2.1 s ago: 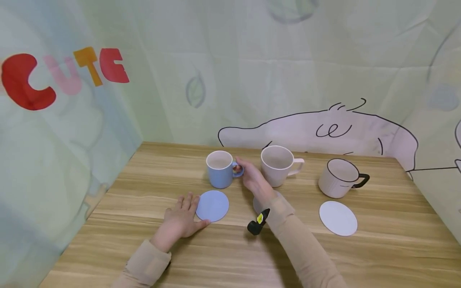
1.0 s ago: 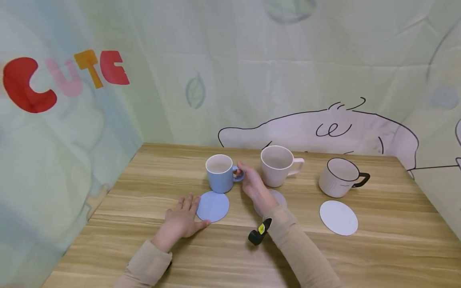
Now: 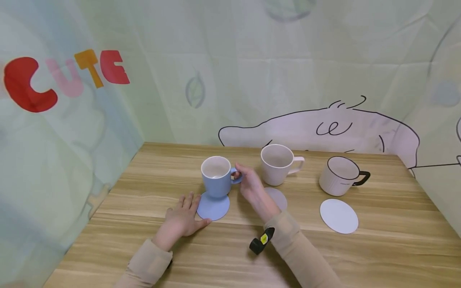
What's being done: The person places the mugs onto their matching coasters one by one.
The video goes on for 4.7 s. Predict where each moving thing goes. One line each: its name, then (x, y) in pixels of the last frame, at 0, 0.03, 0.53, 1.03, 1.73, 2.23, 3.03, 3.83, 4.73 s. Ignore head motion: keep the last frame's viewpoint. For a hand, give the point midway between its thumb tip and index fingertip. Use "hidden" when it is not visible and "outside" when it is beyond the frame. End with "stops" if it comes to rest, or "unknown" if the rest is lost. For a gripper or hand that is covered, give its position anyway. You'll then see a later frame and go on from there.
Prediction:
blue mug: (217, 177) (217, 177) (213, 182) (212, 189) (211, 192) stops
right hand: (228, 165) (228, 165) (226, 169) (224, 174) (223, 179) stops

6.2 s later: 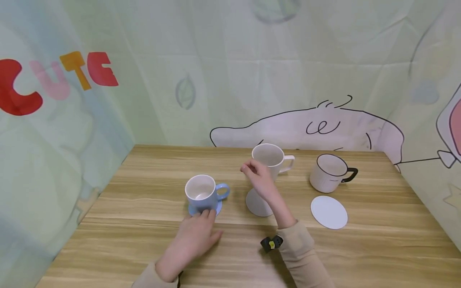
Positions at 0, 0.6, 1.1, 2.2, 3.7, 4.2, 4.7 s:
left hand: (210, 224) (224, 210) (234, 207) (240, 201) stops
right hand: (233, 167) (251, 159) (278, 152) (280, 152) (276, 156) stops

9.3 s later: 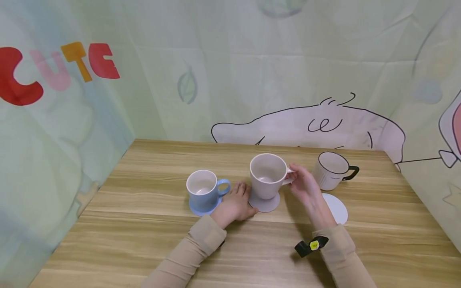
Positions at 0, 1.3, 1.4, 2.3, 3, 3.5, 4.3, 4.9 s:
right hand: (284, 168) (282, 174) (281, 174) (282, 175) (279, 174) (290, 167) (309, 162) (323, 161)

